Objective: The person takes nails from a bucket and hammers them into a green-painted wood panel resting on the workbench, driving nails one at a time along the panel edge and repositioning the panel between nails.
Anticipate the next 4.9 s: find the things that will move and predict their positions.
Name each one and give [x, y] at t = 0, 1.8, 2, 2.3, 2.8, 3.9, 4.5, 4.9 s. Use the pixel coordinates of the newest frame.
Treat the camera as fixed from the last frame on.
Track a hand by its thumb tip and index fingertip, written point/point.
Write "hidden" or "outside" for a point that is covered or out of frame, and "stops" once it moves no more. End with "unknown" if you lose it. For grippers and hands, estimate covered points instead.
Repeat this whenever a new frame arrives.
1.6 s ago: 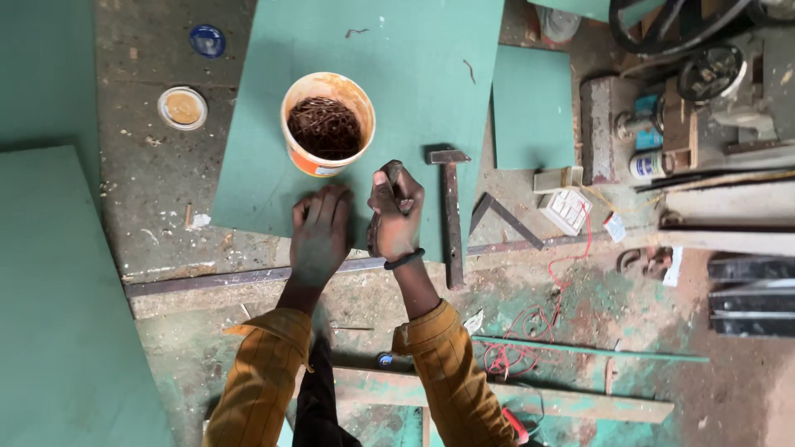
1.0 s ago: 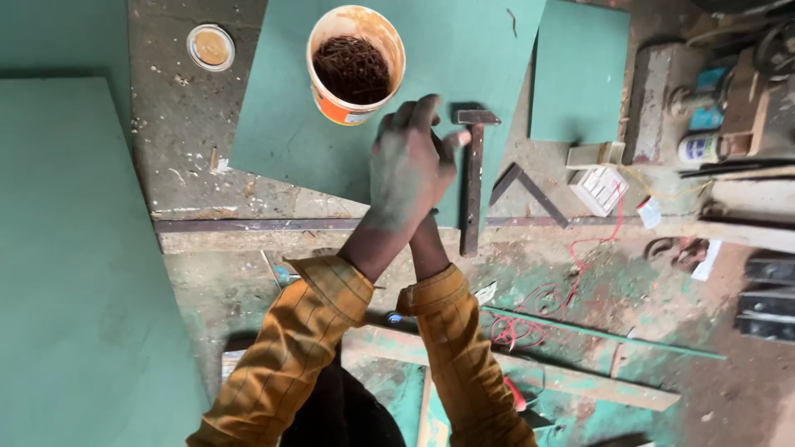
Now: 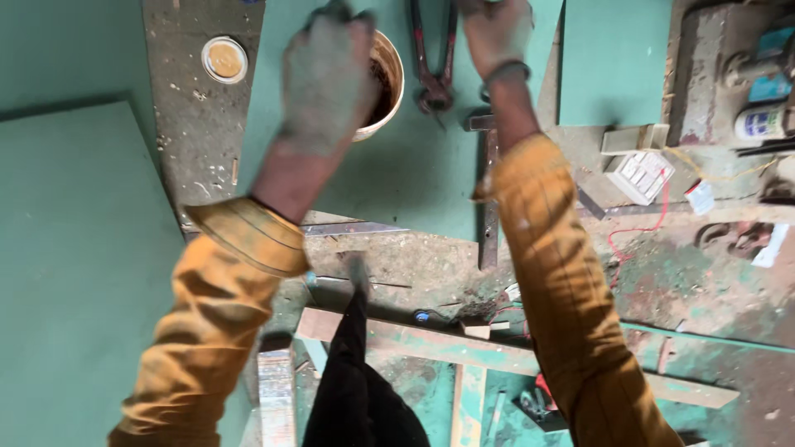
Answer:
hammer: [489, 186] [495, 197] [498, 203] [491, 237] [477, 267] [403, 313] stops
small nail: hidden hidden hidden [349, 177] [382, 199] [390, 209] stops

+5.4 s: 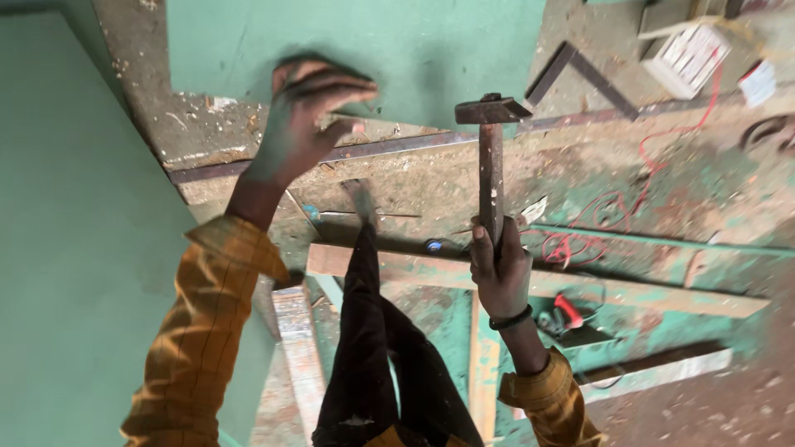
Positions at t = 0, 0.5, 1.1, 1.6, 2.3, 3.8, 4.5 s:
hammer: [491, 176] [488, 180] [430, 174] [453, 160] [500, 157] [495, 138] [477, 124]
left hand: [367, 126]/[373, 96] [371, 124]/[371, 111] [372, 109]/[371, 111] [376, 106]/[376, 106] [374, 121]/[376, 110] [372, 121]/[343, 57] [379, 118]/[345, 49]
right hand: [480, 228]/[478, 226] [476, 219]/[471, 215] [440, 224]/[458, 203] [457, 216]/[474, 205] [477, 224]/[492, 221] [462, 217]/[466, 203] [467, 210]/[480, 207]

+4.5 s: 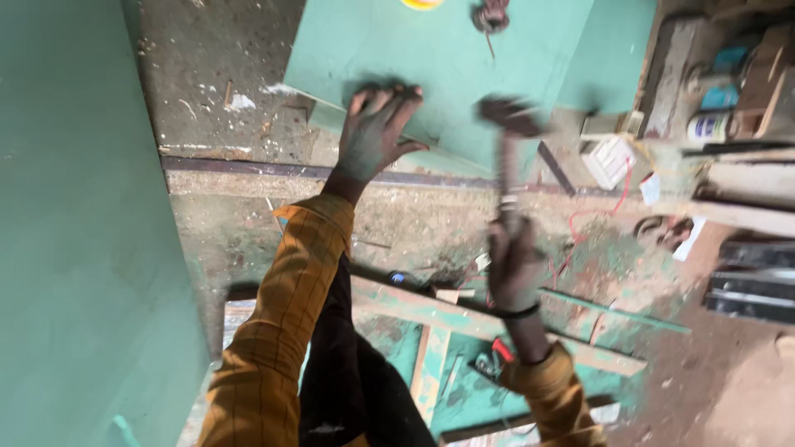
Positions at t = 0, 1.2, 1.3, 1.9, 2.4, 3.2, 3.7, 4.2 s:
hammer: [508, 171] [615, 199] [562, 179] [536, 124] stops
metal pincers: [491, 15] [491, 15] [491, 15] [491, 15] [491, 15] [538, 110] [471, 212] hidden
left hand: [425, 152]/[416, 94] [423, 153]/[416, 95] [422, 152]/[416, 96] [422, 149]/[411, 105] [417, 153]/[411, 109] [451, 88]/[445, 62] [479, 188]/[480, 177] [477, 113]/[487, 102]
right hand: [499, 233]/[507, 233] [546, 246]/[536, 249] [531, 235]/[524, 235] [536, 79]/[551, 66] unknown

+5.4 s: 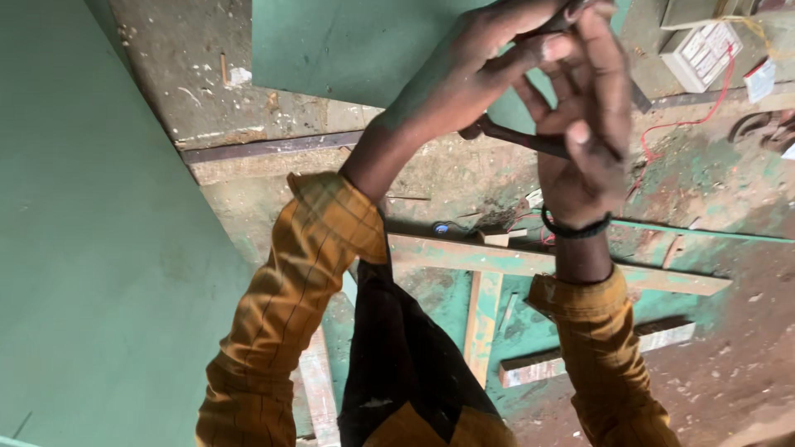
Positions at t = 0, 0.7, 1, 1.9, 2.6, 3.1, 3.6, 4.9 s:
metal pincers: [522, 137] [469, 106] hidden hidden hidden outside outside hidden
left hand: [558, 46]/[575, 2] [668, 92]/outside [598, 1]/outside outside outside outside outside [448, 2]/outside
right hand: [573, 129]/[588, 19] [542, 108]/[521, 70] [521, 88]/[494, 68] outside unknown

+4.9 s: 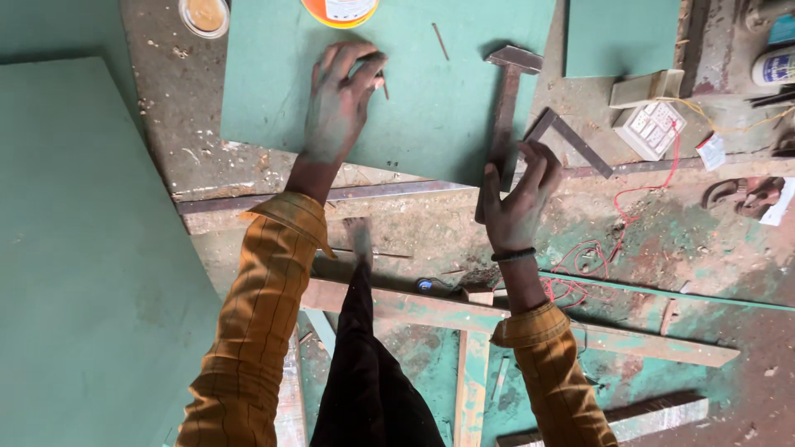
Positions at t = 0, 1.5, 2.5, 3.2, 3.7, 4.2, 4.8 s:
hammer: [503, 122] [474, 241] [485, 214] [436, 210] [470, 220] [487, 242] [450, 216]
small nail: [384, 87] [396, 167] stops
left hand: [376, 85]/[377, 63] [390, 165]/[394, 164] [387, 167]/[391, 166] [388, 167]/[396, 168] [390, 177]/[390, 169] [394, 182]/[384, 155] [396, 169]/[394, 169]
right hand: [489, 165]/[517, 144] [461, 287]/[471, 274] [460, 265]/[474, 251] [451, 262]/[472, 251] [461, 274]/[474, 259] [476, 288]/[485, 288] [457, 263]/[469, 243]

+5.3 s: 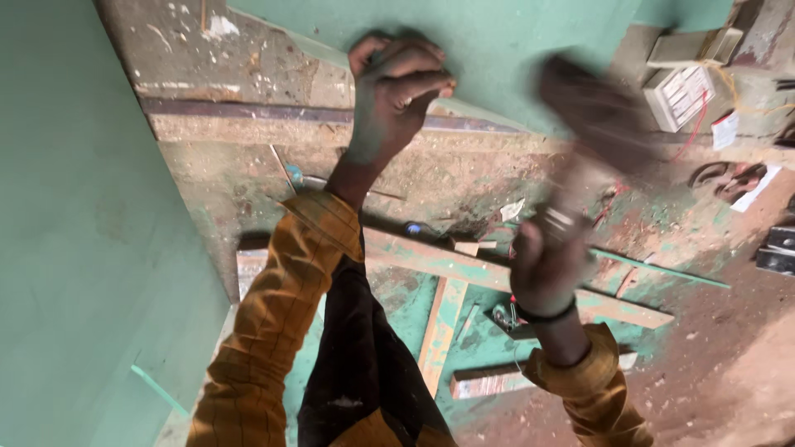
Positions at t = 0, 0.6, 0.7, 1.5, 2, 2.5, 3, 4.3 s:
hammer: [571, 180] [492, 141] [548, 129] [528, 128] [525, 140] [525, 142] [752, 233] [794, 265]
left hand: [448, 82]/[451, 86] [444, 83]/[448, 85] [446, 85]/[449, 87] [447, 79]/[448, 88] [450, 87]/[454, 80] [438, 98]/[435, 53] [440, 94]/[433, 46] [441, 90]/[432, 32]
right hand: [513, 213]/[531, 199] [503, 207]/[522, 193] [537, 216]/[547, 203] [521, 204]/[538, 194] [516, 206]/[530, 201] [513, 205]/[530, 196] [564, 224]/[555, 220] [596, 218]/[601, 187]

